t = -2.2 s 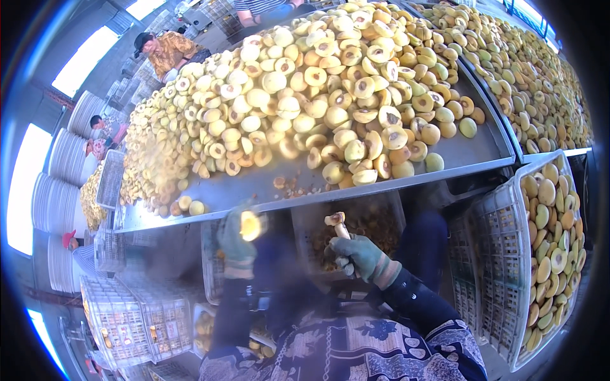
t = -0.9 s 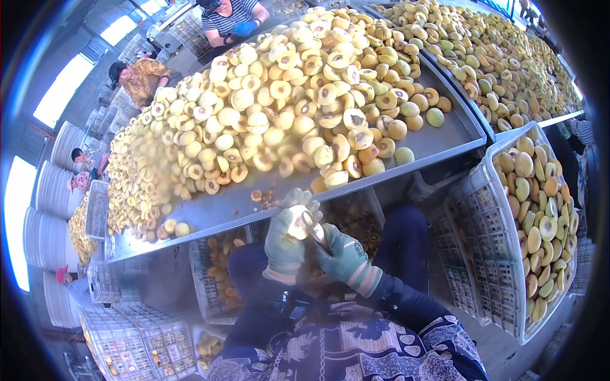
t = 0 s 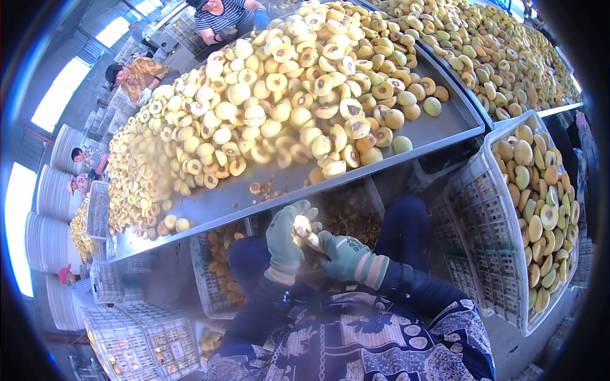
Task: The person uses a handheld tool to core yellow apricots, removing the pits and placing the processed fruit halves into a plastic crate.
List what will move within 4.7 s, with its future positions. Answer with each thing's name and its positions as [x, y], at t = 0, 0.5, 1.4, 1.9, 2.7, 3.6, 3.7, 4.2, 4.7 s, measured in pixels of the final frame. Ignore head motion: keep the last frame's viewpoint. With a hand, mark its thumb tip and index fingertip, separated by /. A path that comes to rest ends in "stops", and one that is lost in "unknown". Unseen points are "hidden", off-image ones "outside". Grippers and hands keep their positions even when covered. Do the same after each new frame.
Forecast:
metal pitting tool: [313, 242] [309, 243] [308, 246] [323, 229] [320, 206] [313, 234] [314, 237] [316, 236] [328, 220]
yellow apricot half: [284, 157] [284, 157] [284, 157] [284, 157] [288, 169] [304, 219] [305, 221] [311, 215] hidden
left hand: [286, 208]/[300, 204] [284, 212]/[294, 204] [289, 208]/[309, 204] [216, 227]/[217, 224] [294, 176]/[293, 169] [284, 196]/[301, 191] [282, 199]/[299, 193] [286, 196]/[303, 189] [256, 186]/[249, 173]
right hand: [313, 259]/[317, 247] [308, 257]/[309, 251] [312, 260]/[306, 273] [321, 238]/[319, 246] [312, 215]/[316, 217] [311, 249]/[316, 239] [309, 250]/[313, 241] [321, 253]/[318, 267] [320, 234]/[325, 236]

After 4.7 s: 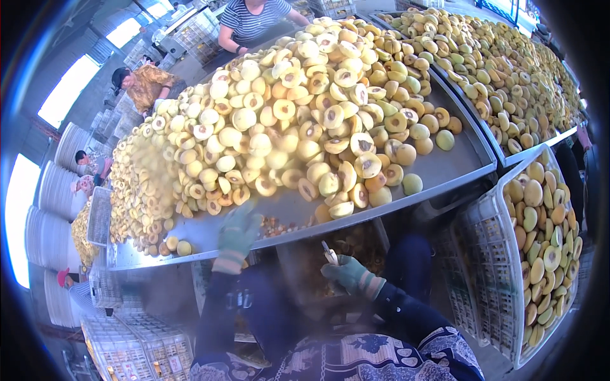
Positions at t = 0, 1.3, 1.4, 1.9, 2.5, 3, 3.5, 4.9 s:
metal pitting tool: [330, 255] [342, 239] [331, 241] [326, 262] [327, 278] [324, 287] [316, 294] [364, 215]
yellow apricot half: [308, 189] [304, 202] [303, 218] [313, 258] [317, 273] [312, 280] [311, 274] hidden
yellow apricot half: [341, 209] [341, 209] [341, 209] [341, 209] [341, 209] [341, 209] [341, 209] [319, 214]
left hand: [257, 221]/[250, 206] [310, 206]/[300, 190] [308, 218]/[301, 193] [293, 243]/[310, 227] [299, 250]/[315, 242] [299, 252]/[318, 247] [293, 250]/[311, 241] [325, 216]/[321, 211]
right hand: [321, 270]/[326, 271] [331, 249]/[334, 246] [323, 252]/[327, 244] [319, 277]/[326, 264] [325, 292]/[322, 275] [317, 301]/[316, 296] [318, 308]/[314, 321] [352, 220]/[348, 230]

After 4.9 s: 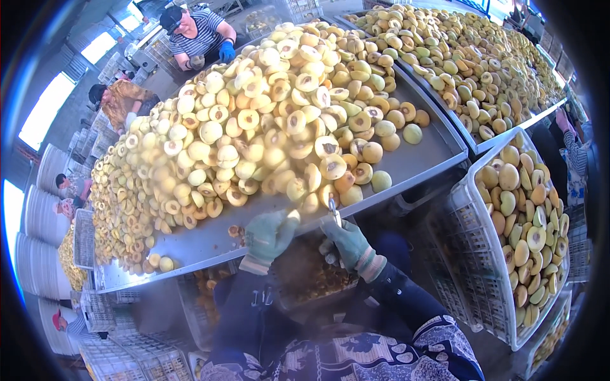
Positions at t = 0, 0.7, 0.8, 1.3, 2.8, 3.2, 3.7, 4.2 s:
metal pitting tool: [335, 215] [319, 246] [326, 245] [314, 271] [306, 283] [302, 293] [290, 292] [311, 249]
yellow apricot half: [292, 218] [299, 258] [303, 258] [298, 265] [292, 275] [294, 277] [286, 267] [194, 280]
left hand: [297, 219]/[293, 215] [277, 250]/[298, 234] [284, 250]/[304, 237] [276, 255]/[293, 238] [272, 261]/[286, 249] [275, 261]/[290, 250] [261, 255]/[277, 242] [230, 243]/[222, 237]
right hand: [324, 222]/[322, 232] [304, 257]/[307, 249] [308, 257]/[312, 247] [308, 285]/[313, 272] [303, 298]/[304, 284] [298, 309]/[299, 312] [297, 304]/[294, 319] [300, 262]/[302, 265]

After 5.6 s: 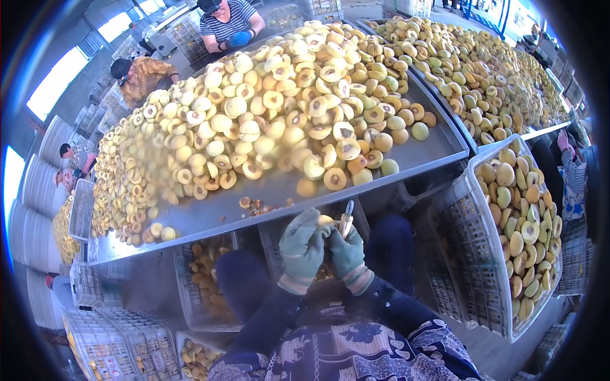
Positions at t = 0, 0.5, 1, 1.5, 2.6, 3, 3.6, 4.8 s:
metal pitting tool: [346, 222] [310, 248] [313, 249] [322, 257] [321, 240] [333, 149] [313, 186] [323, 244]
yellow apricot half: [325, 225] [299, 237] [305, 240] [312, 248] [206, 237] hidden hidden hidden
red-blushed apricot half: [328, 155] [328, 155] [328, 155] [328, 155] [328, 155] [325, 151] [305, 220] [307, 232]
left hand: [319, 228]/[319, 214] [281, 230]/[295, 213] [289, 232]/[297, 213] [309, 226]/[321, 221] [213, 231]/[205, 225] [262, 210]/[259, 201] [292, 196]/[309, 200] [289, 218]/[303, 211]
right hand: [331, 224]/[326, 219] [304, 252]/[305, 248] [308, 261]/[312, 251] [316, 270]/[313, 260] [312, 248]/[312, 253] [321, 155]/[332, 156] [316, 202]/[309, 202] [316, 262]/[312, 260]

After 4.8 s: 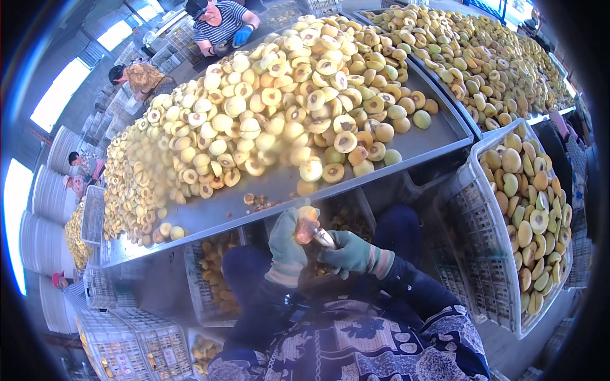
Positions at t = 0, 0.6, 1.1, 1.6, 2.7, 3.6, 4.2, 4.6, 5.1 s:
metal pitting tool: [323, 237] [319, 242] [316, 242] [322, 224] [320, 244] [314, 238] [314, 243] [313, 243] [317, 250]
red-blushed apricot half: [306, 225] [304, 219] [290, 219] [294, 228] [299, 230] [301, 224] [299, 227] [299, 226] [307, 233]
left hand: [289, 212]/[304, 204] [287, 209]/[294, 200] [273, 209]/[287, 202] [280, 220]/[296, 216] [283, 218]/[296, 210] [280, 213]/[294, 202] [283, 218]/[292, 206] [280, 218]/[292, 205] [292, 216]/[306, 212]
right hand: [316, 255]/[313, 253] [323, 256]/[317, 265] [314, 254]/[317, 247] [326, 236]/[325, 221] [319, 264]/[316, 265] [306, 248]/[303, 251] [309, 254]/[311, 247] [305, 255]/[305, 249] [310, 259]/[309, 252]

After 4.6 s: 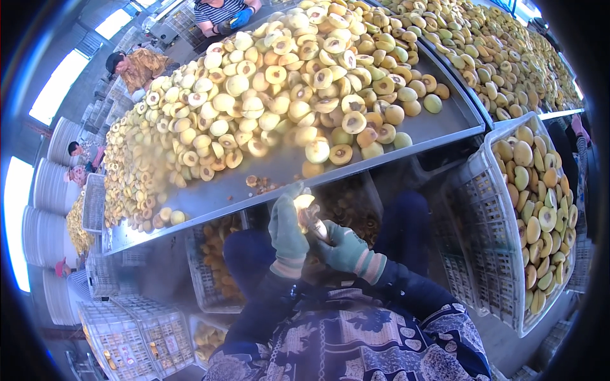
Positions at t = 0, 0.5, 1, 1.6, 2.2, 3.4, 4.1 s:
metal pitting tool: [318, 229] [322, 235] [321, 237] [327, 208] [342, 211] [324, 221] [327, 228]
red-blushed apricot half: [305, 211] [313, 219] [315, 214] [213, 223] hidden hidden hidden
pale yellow apricot half: [316, 150] [316, 150] [316, 150] [316, 150] [318, 147] [314, 213] [318, 219]
left hand: [285, 202]/[297, 188] [297, 200]/[312, 195] [297, 199]/[310, 191] [205, 215]/[209, 209] [329, 161]/[305, 149] [292, 195]/[317, 190] [299, 197]/[324, 201]
right hand: [310, 241]/[310, 234] [316, 245]/[314, 237] [323, 251]/[314, 265] [318, 219]/[313, 228] [331, 222]/[331, 229] [321, 235]/[322, 218] [325, 244]/[321, 231]

